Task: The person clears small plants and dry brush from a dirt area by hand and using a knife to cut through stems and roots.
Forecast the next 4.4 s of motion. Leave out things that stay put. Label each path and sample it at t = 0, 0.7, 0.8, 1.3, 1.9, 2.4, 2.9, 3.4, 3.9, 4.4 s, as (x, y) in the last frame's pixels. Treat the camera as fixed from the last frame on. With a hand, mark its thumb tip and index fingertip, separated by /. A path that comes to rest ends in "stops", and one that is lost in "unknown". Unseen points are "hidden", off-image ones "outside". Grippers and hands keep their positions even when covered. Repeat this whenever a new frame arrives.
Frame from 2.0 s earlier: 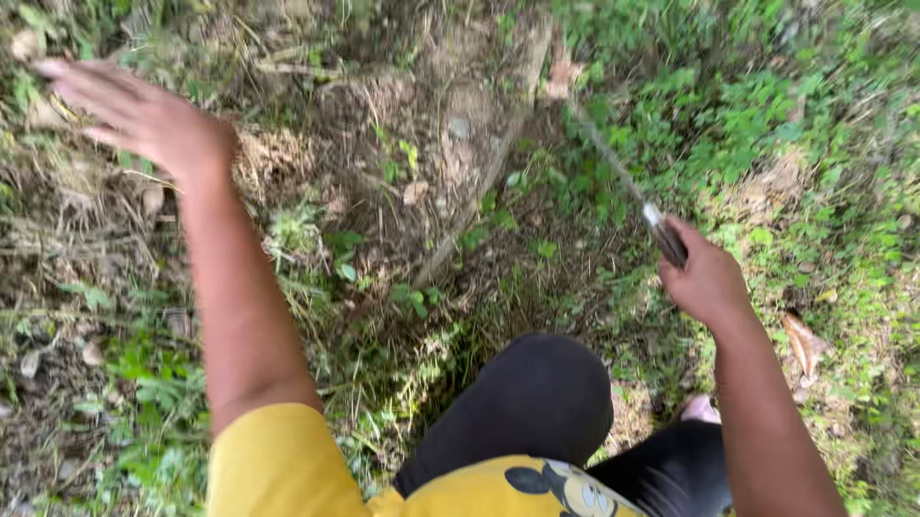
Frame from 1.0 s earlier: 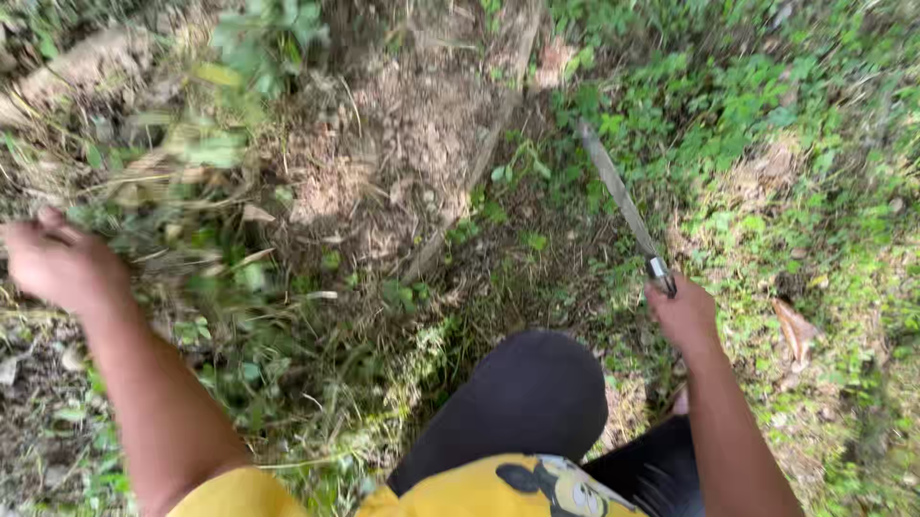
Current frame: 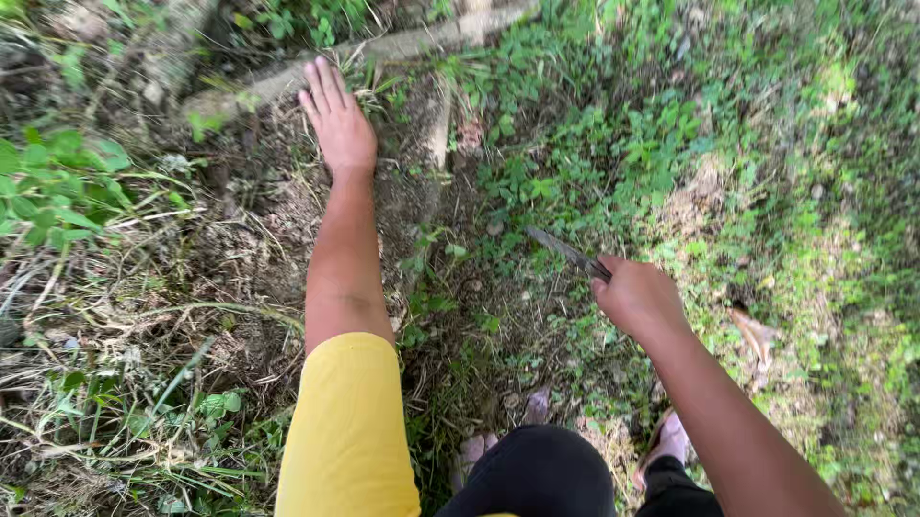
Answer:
machete with dark handle: (569, 254) (564, 257) (561, 261) (566, 261) (567, 295) (446, 385) (498, 311) (493, 309) (478, 361) (566, 266)
clump of viny weeds: hidden (444, 269) (444, 269) (483, 297) (318, 316) (337, 337) (342, 340) (350, 341) (356, 368) (356, 351)
left hand: (360, 107)/(323, 75) (329, 152)/(340, 175) (351, 229)/(365, 257) (464, 293)/(464, 284) (348, 366)/(357, 385) (363, 378)/(354, 381) (362, 378)/(352, 381) (368, 372)/(361, 372) (370, 392)/(360, 385) (372, 378)/(365, 378)
right hand: (597, 290)/(603, 272) (588, 287)/(591, 273) (586, 283)/(594, 278) (590, 297)/(597, 289) (599, 335)/(604, 304) (542, 439)/(541, 425) (570, 410)/(566, 418) (551, 412)/(554, 411) (561, 418)/(567, 427) (562, 404)/(560, 410)

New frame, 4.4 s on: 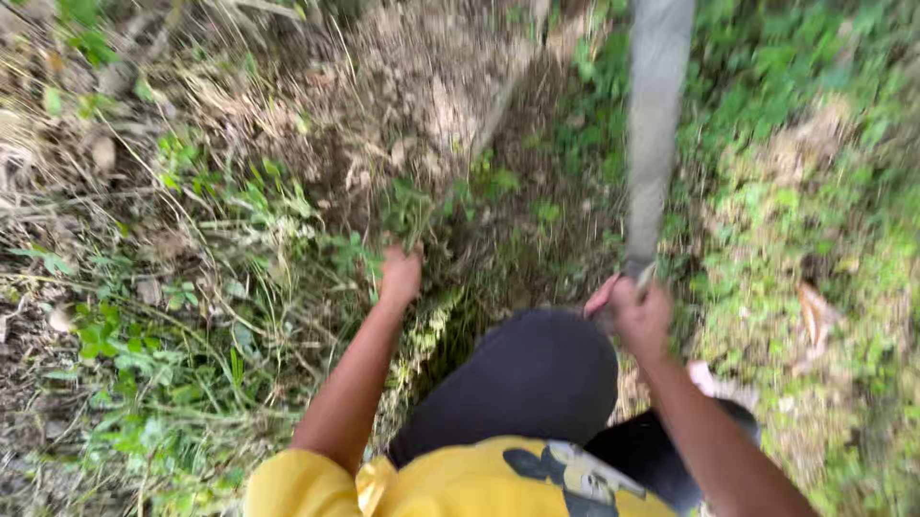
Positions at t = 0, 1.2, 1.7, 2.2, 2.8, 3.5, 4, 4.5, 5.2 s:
machete with dark handle: (651, 151) (852, 148) outside outside (853, 141) (817, 99) (813, 117) (809, 121) (817, 116)
clump of viny weeds: (408, 215) (142, 325) hidden hidden hidden hidden hidden hidden hidden
handful of small leafy weeds: hidden hidden hidden hidden (588, 66) (597, 52) (546, 183) hidden hidden
handful of green weeds and grass: hidden hidden hidden hidden hidden hidden hidden (607, 149) (560, 178)
left hand: (419, 242)/(412, 245) (215, 332)/(222, 327) (383, 279)/(381, 260) (649, 211)/(647, 199) (563, 113)/(557, 98) (601, 51)/(595, 57) (540, 183)/(540, 181) (589, 151)/(592, 98) (574, 193)/(576, 186)
right hand: (606, 292)/(602, 300) (847, 285)/(847, 289) outside outside (850, 150)/(853, 124) (848, 107)/(838, 88) (849, 133)/(834, 111) (839, 134)/(831, 114) (830, 138)/(825, 126)

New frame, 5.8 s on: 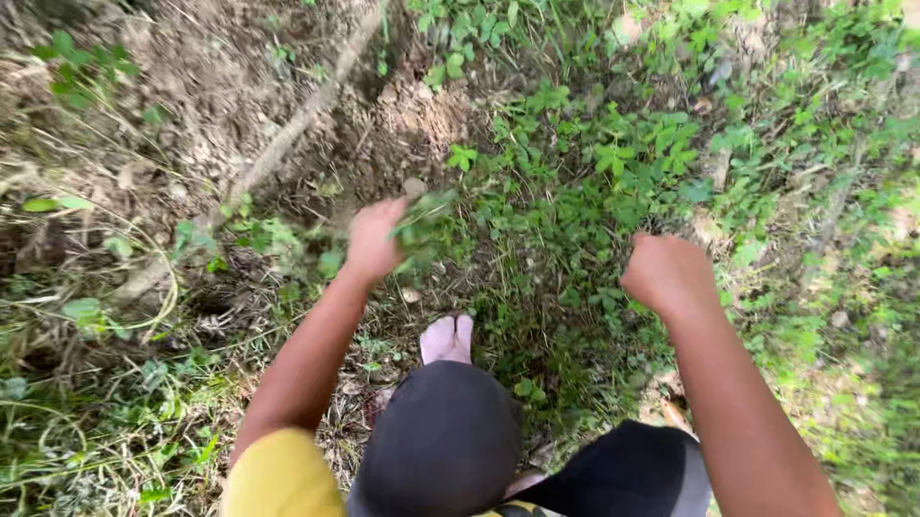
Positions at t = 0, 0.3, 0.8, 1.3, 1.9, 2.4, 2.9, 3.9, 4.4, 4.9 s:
machete with dark handle: (634, 241) (642, 248) (653, 251) (659, 255) (664, 267) (636, 250) (663, 255) (645, 239) (632, 262) (643, 259)
handful of green weeds and grass: (421, 230) (496, 204) (496, 254) (300, 240) hidden hidden hidden hidden hidden hidden
handful of clover-like weeds: hidden hidden hidden hidden (452, 229) (493, 136) (512, 132) (464, 232) (372, 287) (254, 164)
left hand: (424, 241)/(413, 201) (479, 213)/(497, 190) (474, 239)/(473, 232) (311, 225)/(345, 234) (446, 237)/(432, 238) (471, 136)/(477, 110) (493, 124)/(493, 120) (453, 244)/(452, 226) (367, 283)/(368, 269) (205, 154)/(238, 155)
right hand: (642, 269)/(641, 254) (654, 278)/(657, 251) (670, 271)/(658, 255) (669, 273)/(666, 256) (669, 287)/(668, 257) (648, 289)/(656, 264) (662, 272)/(671, 249) (655, 270)/(652, 256) (638, 291)/(640, 278) (653, 285)/(649, 267)

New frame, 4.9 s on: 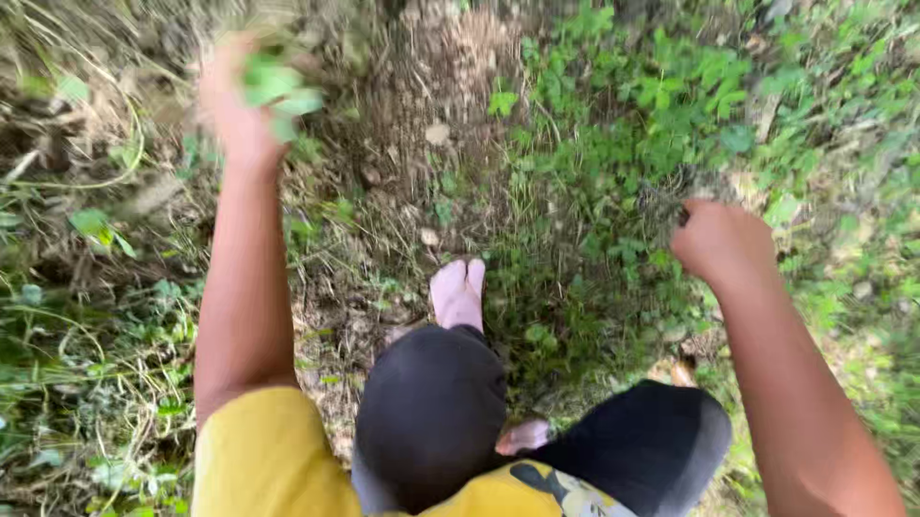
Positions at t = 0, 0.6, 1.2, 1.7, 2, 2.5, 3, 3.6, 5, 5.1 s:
machete with dark handle: (678, 215) (671, 201) (672, 205) (670, 211) (675, 216) (691, 217) (676, 204) (744, 234) stops
handful of clover-like weeds: (276, 89) (359, 250) (356, 144) (331, 291) hidden hidden hidden hidden hidden hidden
pale leafy sprig: hidden hidden hidden hidden hidden (538, 96) (544, 119) (580, 111) hidden hidden
left hand: (226, 73)/(260, 77) (362, 244)/(348, 221) (346, 148)/(342, 133) (323, 276)/(323, 277) unknown
right hand: (687, 242)/(683, 225) (688, 231)/(686, 218) (685, 231)/(683, 218) (686, 235)/(684, 222) (691, 241)/(684, 218) (698, 238)/(699, 213) (688, 239)/(697, 215) (774, 268)/(776, 255) (757, 269)/(752, 250) (760, 271)/(761, 254)

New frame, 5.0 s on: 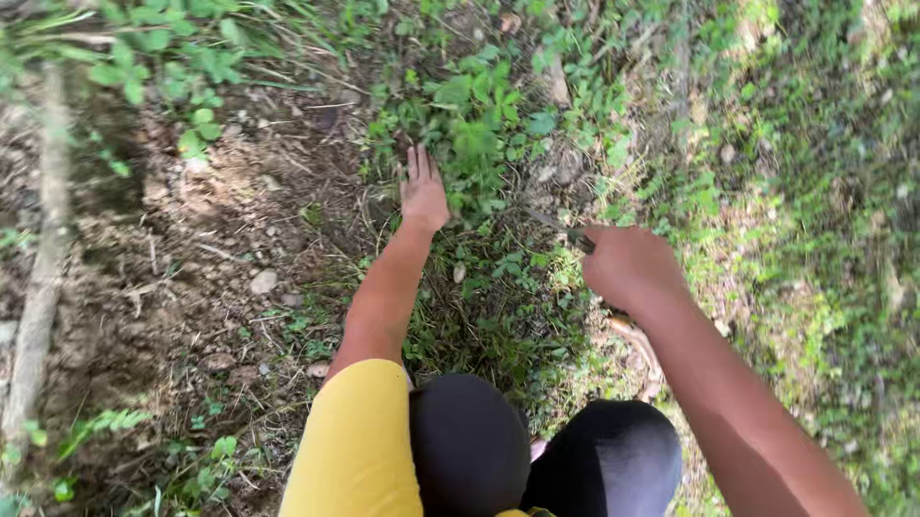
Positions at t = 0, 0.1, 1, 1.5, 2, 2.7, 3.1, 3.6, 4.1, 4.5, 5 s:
machete with dark handle: (566, 231) (571, 231) (597, 350) (642, 495) outside outside outside outside outside hidden outside
bunch of broad-leaved green weeds: (463, 158) (458, 162) (482, 341) (326, 474) outside outside outside outside hidden hidden hidden
left hand: (455, 196)/(430, 158) (443, 202)/(434, 168) (484, 362)/(481, 373) (360, 483)/(369, 479) outside outside outside outside outside unknown
right hand: (594, 263)/(585, 240) (597, 265)/(594, 241) (592, 372)/(592, 335) outside outside outside outside outside outside unknown

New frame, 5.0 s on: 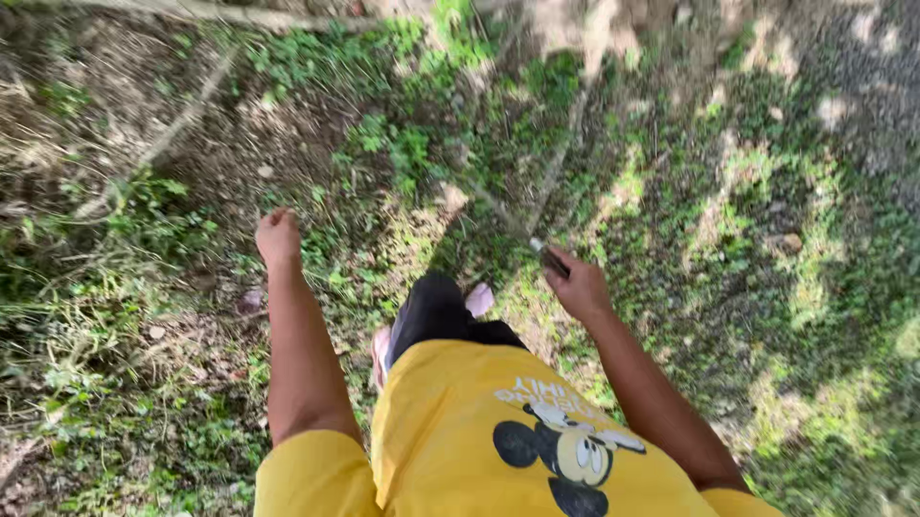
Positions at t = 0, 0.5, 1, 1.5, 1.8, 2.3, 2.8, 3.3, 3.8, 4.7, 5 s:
machete with dark handle: (520, 233) (658, 114) (648, 7) (586, 26) (584, 52) (551, 76) (539, 71) (501, 135) (521, 117) (598, 66) (598, 58)
long-stemmed leafy weeds: hidden hidden hidden hidden hidden (489, 153) (481, 159) (456, 213) (479, 239) hidden hidden
left hand: (291, 212)/(287, 209) (373, 138)/(372, 136) (454, 95)/(452, 93) (488, 81)/(487, 84) (503, 132)/(498, 129) (506, 152)/(501, 148) (500, 159)/(498, 159) (473, 202)/(476, 194) (504, 242)/(508, 246) (550, 134)/(544, 130) (549, 127)/(538, 117)
right hand: (544, 282)/(550, 255) (671, 161)/(686, 137) (671, 40)/(675, 16) (611, 37)/(606, 29) (600, 57)/(597, 48) (566, 75)/(562, 71) (563, 67)/(554, 58) (553, 143)/(554, 136) (561, 135)/(563, 128) (618, 59)/(612, 57) (625, 45)/(609, 49)

